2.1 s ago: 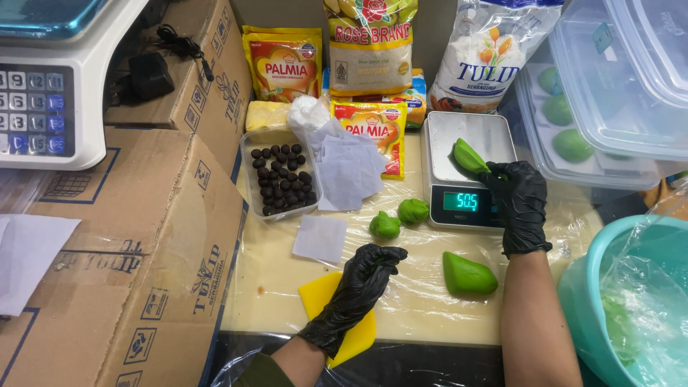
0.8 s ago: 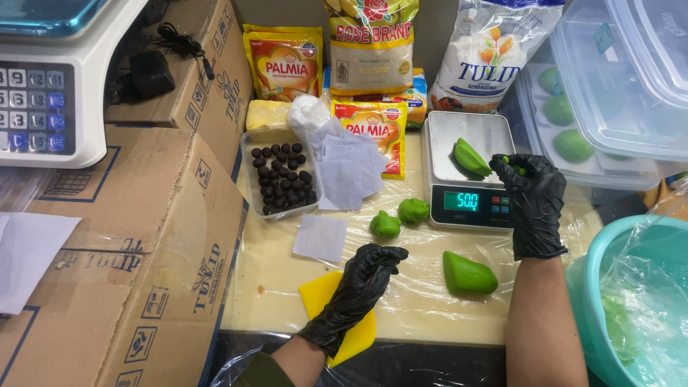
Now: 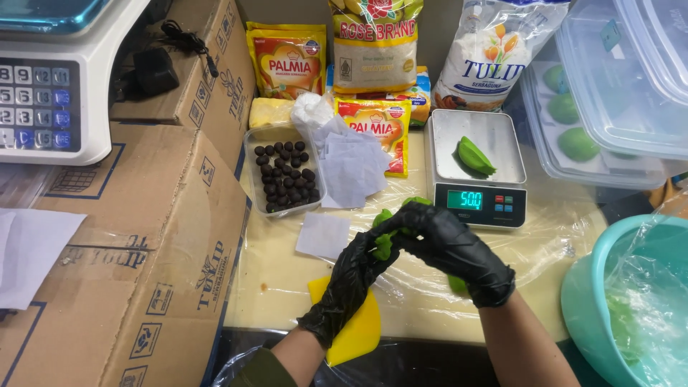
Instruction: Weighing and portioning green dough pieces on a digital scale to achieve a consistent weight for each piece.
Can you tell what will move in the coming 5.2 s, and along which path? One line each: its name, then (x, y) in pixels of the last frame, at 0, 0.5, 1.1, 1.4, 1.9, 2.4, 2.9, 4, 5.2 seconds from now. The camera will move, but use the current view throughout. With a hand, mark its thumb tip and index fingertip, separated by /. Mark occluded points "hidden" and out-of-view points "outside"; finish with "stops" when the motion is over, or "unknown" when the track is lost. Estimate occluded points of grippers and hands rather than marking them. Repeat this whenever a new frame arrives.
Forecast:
green dough portion: (474, 157) (474, 157) (474, 157) (474, 155) (450, 177) (351, 252) stops
yellow plastic dough scraper: (348, 319) (348, 319) (348, 319) (348, 319) (348, 319) (348, 319) (348, 319) (348, 319) (369, 346)
small lump of green dough scraps: (383, 246) (378, 249) (397, 253) hidden hidden hidden hidden (398, 261) hidden
left hand: (369, 230)/(384, 223) (364, 237)/(372, 224) (401, 260)/(401, 235) (421, 303)/(434, 285) (421, 307)/(435, 289) (422, 318)/(436, 303) (417, 293)/(425, 275) (405, 273)/(400, 246) (347, 238)/(348, 226)
right hand: (389, 237)/(380, 226) (373, 249)/(369, 226) (423, 189)/(426, 176) (479, 172)/(497, 141) (462, 175)/(458, 154) (359, 252)/(339, 230) (435, 201)/(413, 187) (406, 278)/(408, 268) (378, 356)/(376, 303)

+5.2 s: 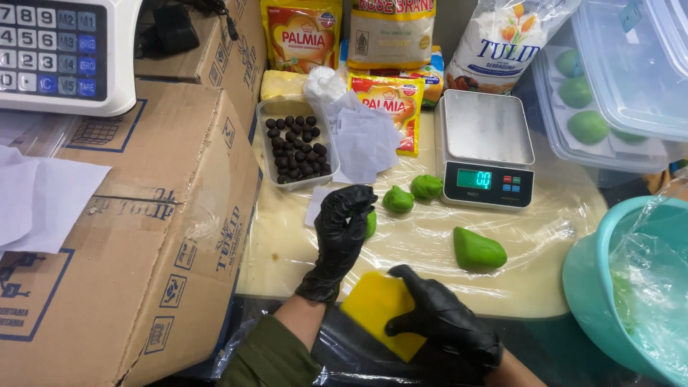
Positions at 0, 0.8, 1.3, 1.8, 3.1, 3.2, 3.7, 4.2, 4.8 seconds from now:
yellow plastic dough scraper: (384, 313) (491, 228) (487, 225) (499, 232) (567, 221) (557, 236) stops
green dough slice: hidden hidden (500, 240) (500, 240) (500, 240) (500, 240) (521, 200) (498, 123) (485, 123)
small lump of green dough scraps: hidden (401, 259) (401, 257) (401, 257) (399, 257) (399, 257) (401, 256) (403, 257) (413, 239)
left hand: (365, 208)/(367, 195) (421, 267)/(427, 254) (421, 266)/(428, 253) (422, 268)/(428, 252) (418, 267)/(427, 252) (422, 268)/(428, 254) (420, 268)/(427, 254) (421, 269)/(427, 254) (423, 246)/(425, 220)
right hand: (391, 324)/(389, 275) (489, 242)/(508, 195) (478, 245)/(493, 201) (484, 242)/(510, 207) (510, 237)/(520, 208) (457, 255)/(470, 218) (510, 209)/(516, 196) (485, 133)/(497, 114) (427, 195)/(430, 176)

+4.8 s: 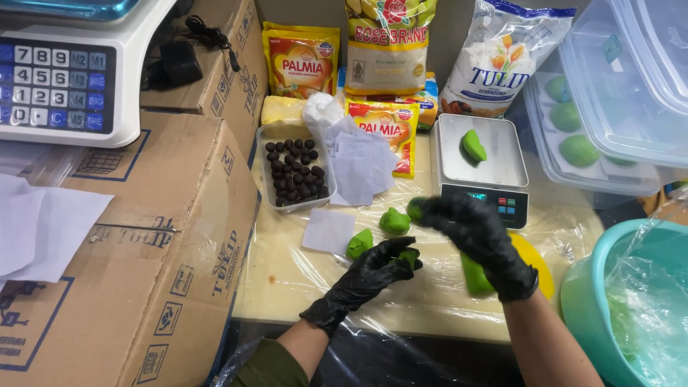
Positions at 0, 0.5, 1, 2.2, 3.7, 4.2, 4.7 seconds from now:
yellow plastic dough scraper: (529, 263) (529, 263) (529, 263) (510, 262) (499, 243) (490, 244) (478, 250)
small lump of green dough scraps: (407, 258) (412, 259) (519, 173) (495, 160) stops
left hand: (416, 266)/(418, 239) (413, 268)/(417, 238) (411, 279)/(425, 252) (414, 283)/(427, 259) (415, 282)/(428, 258) (420, 281)/(430, 264) (419, 281)/(429, 264)
right hand: (418, 215)/(420, 197) (402, 272)/(400, 248) (515, 167)/(527, 157) (496, 274)/(522, 233) (487, 268)/(490, 245) (478, 270)/(478, 244) (472, 269)/(472, 244)

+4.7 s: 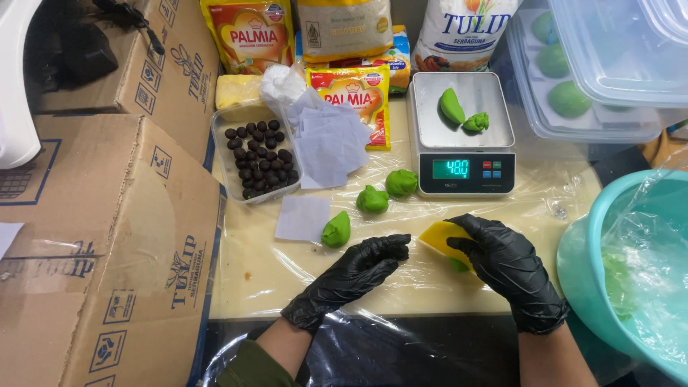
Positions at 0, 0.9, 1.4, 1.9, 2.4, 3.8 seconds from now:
yellow plastic dough scraper: (445, 240) (400, 223) (390, 210) (399, 229) (405, 235) (406, 240)
tiny green dough bit: hidden (401, 255) (396, 245) (470, 196) (450, 133) (453, 134)
left hand: (398, 265)/(408, 246) (392, 237)/(397, 259) (387, 237)/(389, 248) (383, 232)/(388, 257) (384, 251)/(394, 242) (385, 250)/(394, 247)
right hand: (458, 244)/(456, 217) (417, 246)/(433, 209) (395, 251)/(390, 227) (449, 196)/(459, 181) (496, 116)/(505, 109) (458, 142)/(475, 128)

